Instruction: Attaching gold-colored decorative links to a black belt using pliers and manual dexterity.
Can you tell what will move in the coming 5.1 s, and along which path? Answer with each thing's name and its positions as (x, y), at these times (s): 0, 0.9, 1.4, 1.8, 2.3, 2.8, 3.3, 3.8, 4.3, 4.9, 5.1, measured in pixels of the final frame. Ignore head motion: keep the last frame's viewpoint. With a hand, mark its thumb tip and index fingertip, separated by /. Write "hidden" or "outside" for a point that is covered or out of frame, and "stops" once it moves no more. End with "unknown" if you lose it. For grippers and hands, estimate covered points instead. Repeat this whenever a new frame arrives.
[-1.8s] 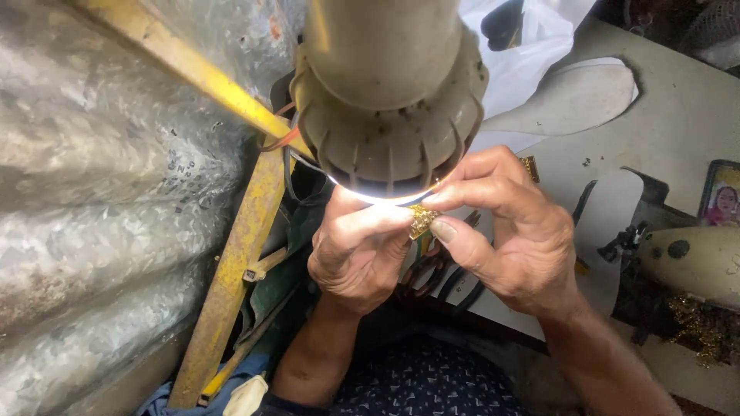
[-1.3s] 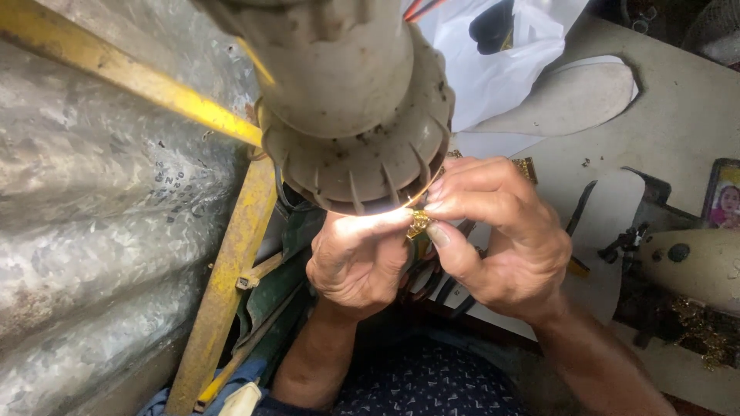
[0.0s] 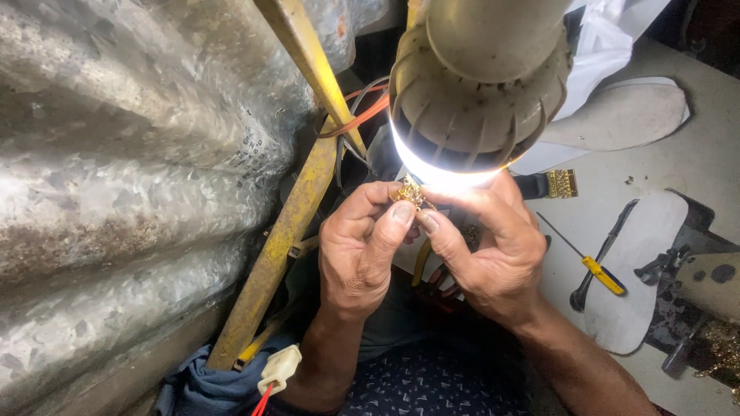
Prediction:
black belt with gold link ends: (416, 196) (432, 219) (439, 202) (439, 204) (437, 200) (440, 197) (468, 205) (467, 205) (456, 195) (441, 196) (443, 196)
left hand: (405, 208)/(415, 195) (405, 228)/(420, 230) (430, 246)/(435, 252) (434, 241)/(437, 242) (433, 236)/(437, 240) (436, 232)/(437, 232) (435, 219)/(435, 205) (435, 225)/(450, 213) (435, 236)/(446, 222) (436, 244)/(447, 233) (438, 242)/(446, 236)
right hand: (426, 215)/(430, 190) (436, 240)/(418, 188) (455, 268)/(446, 228) (457, 255)/(453, 232) (452, 251)/(448, 234) (453, 247)/(450, 232) (470, 224)/(467, 211) (471, 226)/(461, 214) (459, 237)/(464, 215) (453, 251)/(452, 219) (451, 253)/(455, 226)

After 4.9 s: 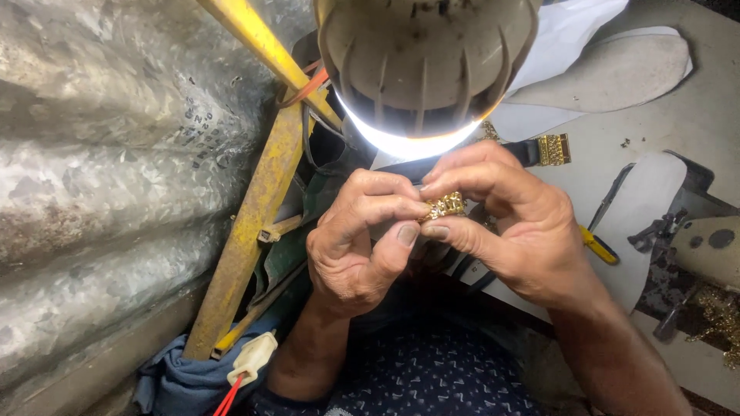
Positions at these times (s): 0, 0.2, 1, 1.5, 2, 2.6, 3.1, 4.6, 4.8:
black belt with gold link ends: (416, 171) (418, 171) (420, 171) (420, 173) (413, 175) (416, 179) (418, 189) (391, 195) (389, 194)
needle-nose pliers with red and black handles: (438, 252) (438, 252) (438, 252) (438, 252) (438, 252) (438, 252) (465, 235) (369, 327) (376, 285)
left hand: (411, 224)/(422, 211) (412, 222)/(422, 214) (425, 221)/(429, 217) (432, 226)/(430, 224) (415, 216)/(414, 215) (414, 234)/(411, 225) (462, 266)/(432, 241) (391, 334)/(347, 344) (392, 300)/(365, 313)
right hand: (430, 230)/(429, 196) (429, 232)/(432, 203) (447, 226)/(445, 214) (450, 225)/(451, 215) (443, 227)/(441, 206) (502, 166)/(508, 146) (506, 162)/(515, 145) (445, 200)/(440, 188) (440, 206)/(432, 195)

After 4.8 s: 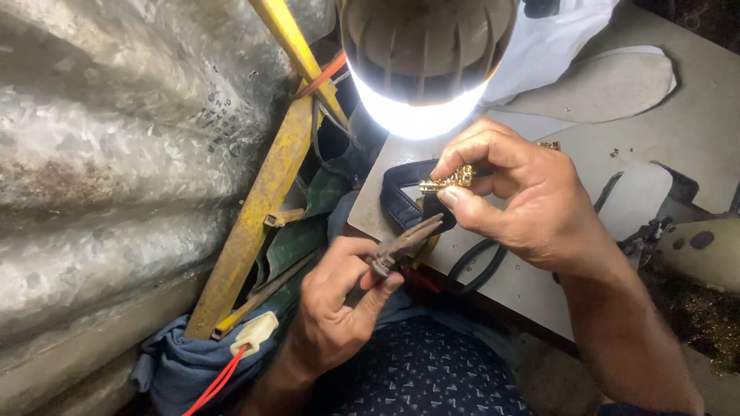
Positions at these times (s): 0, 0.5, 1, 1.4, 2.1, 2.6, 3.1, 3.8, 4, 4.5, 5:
black belt with gold link ends: (395, 180) (393, 176) (395, 174) (393, 175) (395, 176) (397, 176) (403, 176) (406, 174) (406, 174) (411, 175) (416, 177)
needle-nose pliers with red and black handles: (382, 262) (354, 229) (356, 235) (355, 238) (355, 243) (358, 246) (367, 249) (368, 251) (370, 252) (371, 242) (383, 248)
left hand: (395, 280)/(369, 294) (362, 253)/(337, 233) (352, 247)/(329, 245) (349, 255)/(327, 253) (357, 269)/(326, 271) (342, 256)/(326, 274) (352, 255)/(333, 276) (373, 275)/(332, 290) (373, 272)/(335, 287) (378, 264)/(337, 275) (372, 259)/(345, 284)
right hand: (443, 193)/(435, 182) (438, 203)/(426, 189) (437, 207)/(427, 189) (434, 215)/(422, 191) (432, 217)/(421, 197) (441, 222)/(430, 205) (444, 224)/(433, 213) (443, 225)/(432, 213) (445, 225)/(433, 213) (446, 217)/(435, 204) (454, 222)/(443, 202)

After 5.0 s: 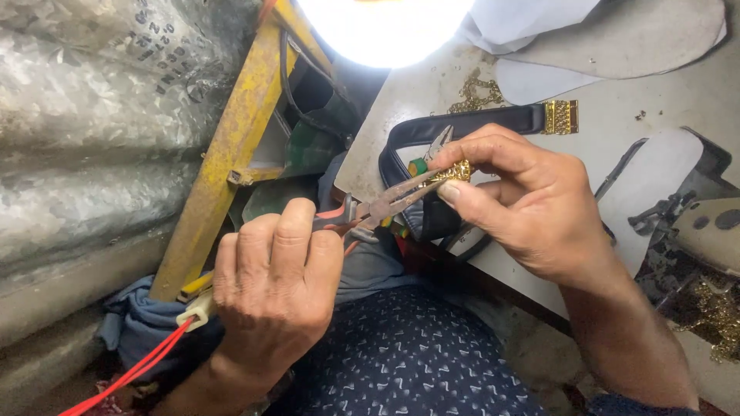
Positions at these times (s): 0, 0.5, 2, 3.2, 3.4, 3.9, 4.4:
black belt with gold link ends: (405, 134) (403, 135) (390, 126) (391, 122) (391, 122) (400, 123) (382, 130)
needle-nose pliers with red and black handles: (356, 215) (355, 218) (354, 158) (352, 151) (343, 145) (354, 166) (351, 224)
left hand: (343, 227)/(315, 253) (356, 243)/(311, 256) (386, 190)/(387, 183) (381, 190)/(389, 195) (375, 188)/(380, 191) (372, 200)/(367, 206) (334, 235)/(321, 240)
right hand: (445, 189)/(434, 165) (447, 195)/(436, 175) (403, 194)/(408, 180) (404, 207)/(412, 186) (413, 213)/(406, 185) (417, 192)/(421, 177) (436, 191)/(437, 173)

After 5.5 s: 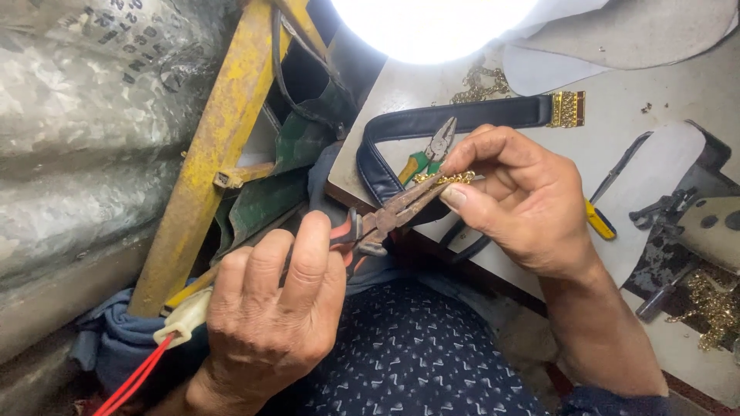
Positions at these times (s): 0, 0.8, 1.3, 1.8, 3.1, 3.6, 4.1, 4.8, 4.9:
black belt with gold link ends: (391, 126) (399, 127) (398, 126) (393, 127) (390, 128) (392, 129) (398, 131) (412, 143) (408, 149)
needle-nose pliers with red and black handles: (363, 232) (365, 238) (361, 238) (356, 242) (355, 236) (360, 236) (365, 236) (372, 246) (370, 239)
left hand: (350, 243)/(325, 257) (340, 250)/(320, 255) (344, 254)/(317, 262) (327, 256)/(312, 261) (337, 249)/(301, 279) (326, 245)/(310, 289) (363, 254)/(326, 301) (373, 282)/(334, 333) (359, 286)/(332, 328)
right hand: (449, 193)/(450, 165) (462, 206)/(458, 175) (459, 205)/(456, 172) (451, 200)/(442, 181) (441, 198)/(432, 184) (444, 197)/(435, 183) (449, 197)/(443, 185) (464, 215)/(451, 203) (466, 211)/(452, 193)

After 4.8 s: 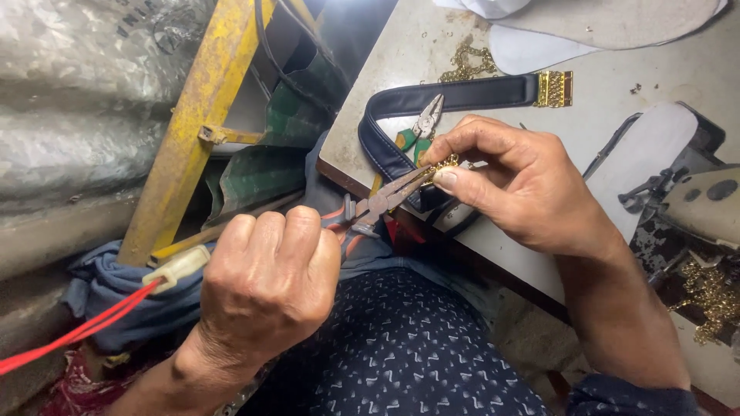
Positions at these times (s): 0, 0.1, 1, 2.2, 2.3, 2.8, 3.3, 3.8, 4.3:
black belt with gold link ends: (391, 103) (385, 107) (364, 134) (399, 94) (381, 90) (349, 90) (337, 91) (320, 83) (353, 49)
needle-nose pliers with red and black handles: (357, 215) (356, 208) (461, 182) (458, 174) stops
left hand: (343, 227)/(306, 278) (329, 229)/(305, 273) (459, 244)/(444, 239) (430, 115)/(420, 49) (418, 111)/(403, 47) (382, 110)/(372, 58) (369, 95)/(362, 69) (351, 87)/(350, 72) (385, 42)/(367, 36)
right hand: (440, 175)/(429, 164) (441, 169)/(428, 153) (455, 128)/(416, 85) (488, 63)/(452, 67) (491, 50)/(455, 50) (437, 68)/(418, 66) (426, 54)/(413, 71) (420, 34)/(419, 61) outside

